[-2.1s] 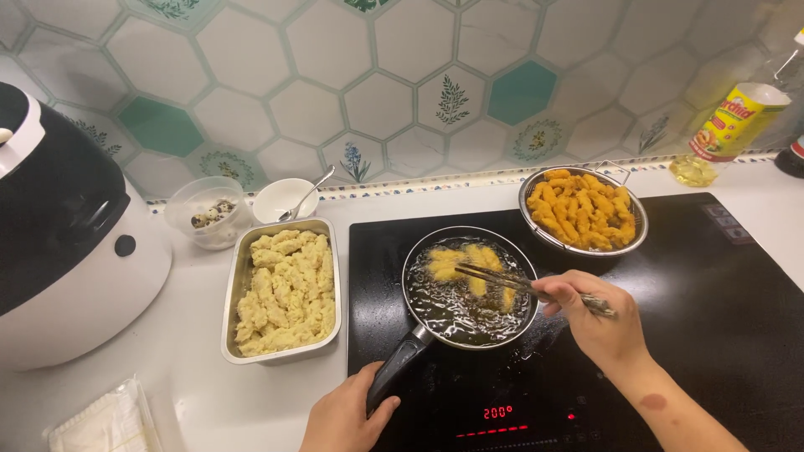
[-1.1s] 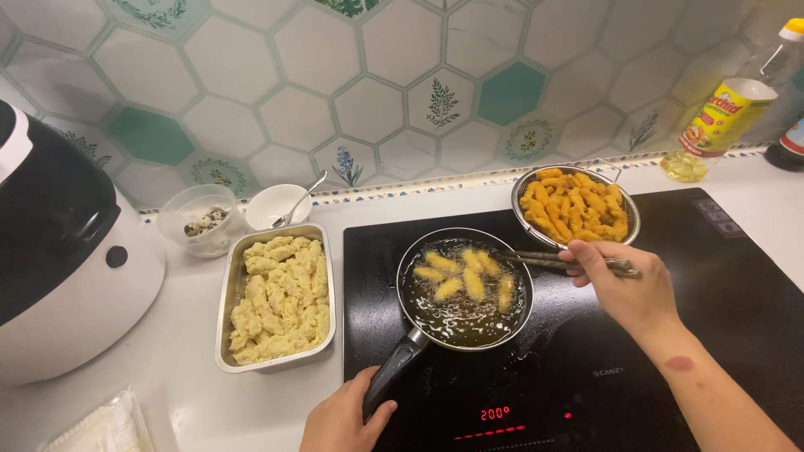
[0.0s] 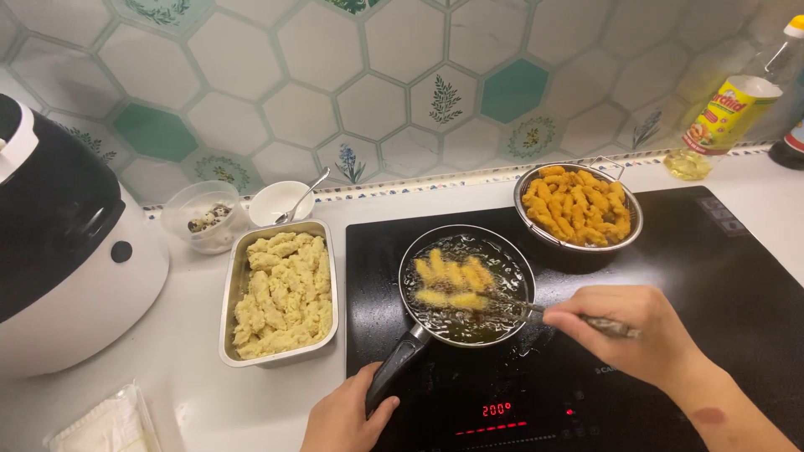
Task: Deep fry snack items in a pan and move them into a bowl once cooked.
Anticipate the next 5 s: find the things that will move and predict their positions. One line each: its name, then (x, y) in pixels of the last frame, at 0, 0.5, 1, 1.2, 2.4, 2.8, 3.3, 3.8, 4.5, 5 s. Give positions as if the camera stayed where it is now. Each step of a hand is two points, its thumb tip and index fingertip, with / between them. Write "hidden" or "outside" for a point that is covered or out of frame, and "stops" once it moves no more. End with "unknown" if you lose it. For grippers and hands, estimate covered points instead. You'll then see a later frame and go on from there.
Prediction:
pair of chopsticks: (555, 314) (548, 316) (553, 286) (551, 292) (493, 282) (531, 277) (540, 283) (502, 333) (546, 307) (540, 298)
battered snack stick: (467, 301) (460, 288) (455, 294) (453, 292) (449, 300) (449, 300) (449, 300) (450, 303) (456, 305) (436, 300)
right hand: (556, 312)/(558, 309) (540, 334)/(538, 318) (585, 267)/(566, 273) (572, 277)/(561, 278) (492, 283)/(491, 277) (542, 273)/(537, 267) (549, 280)/(540, 274) (497, 355)/(494, 334) (563, 292)/(551, 294) (542, 300)/(540, 288)

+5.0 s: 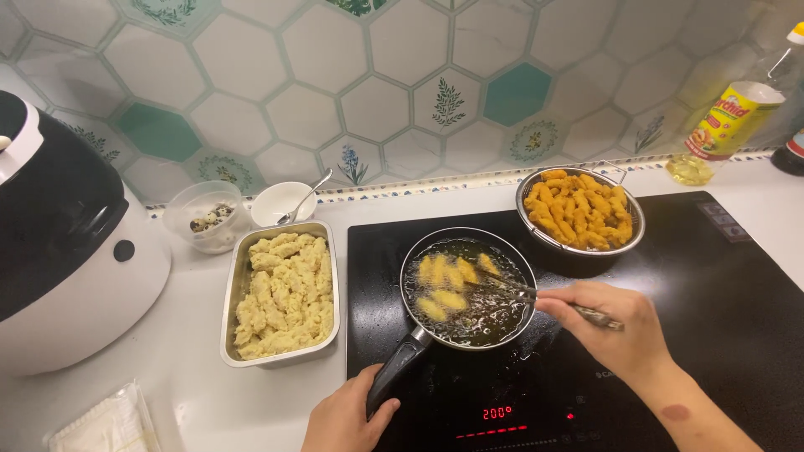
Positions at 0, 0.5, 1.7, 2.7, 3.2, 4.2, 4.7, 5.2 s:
pair of chopsticks: (546, 300) (575, 288) (558, 288) (536, 303) (542, 310) (506, 285) (522, 291) (520, 275)
battered snack stick: (467, 270) (470, 278) (464, 283) (485, 271) stops
battered snack stick: (487, 265) (487, 265) (480, 282) (496, 283) stops
right hand: (549, 301)/(547, 290) (608, 268)/(590, 276) (583, 283)/(571, 280) (534, 315)/(530, 299) (538, 336)/(534, 314) (519, 292)/(509, 282) (524, 308)/(518, 294) (513, 293)/(506, 278)

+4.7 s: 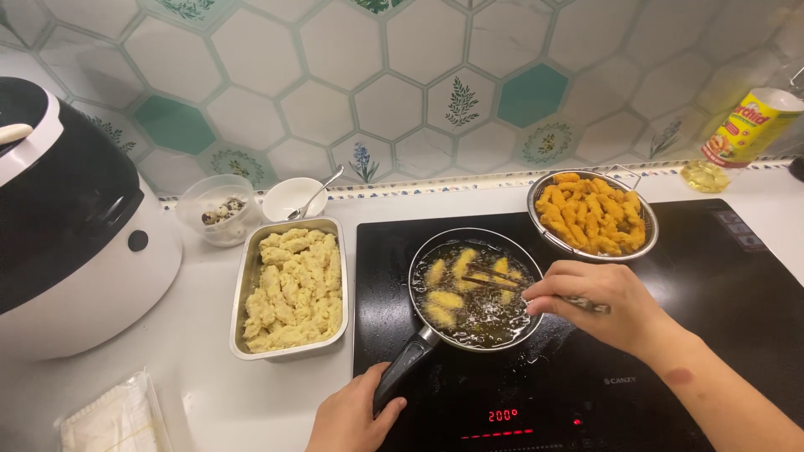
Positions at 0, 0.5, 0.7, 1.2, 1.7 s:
pair of chopsticks: (534, 291) (532, 276) (525, 261) (557, 238) (535, 255)
right hand: (535, 309)/(529, 294) (525, 293)/(517, 278) (519, 273)/(513, 263) (576, 214)/(559, 227) (542, 245)/(536, 248)

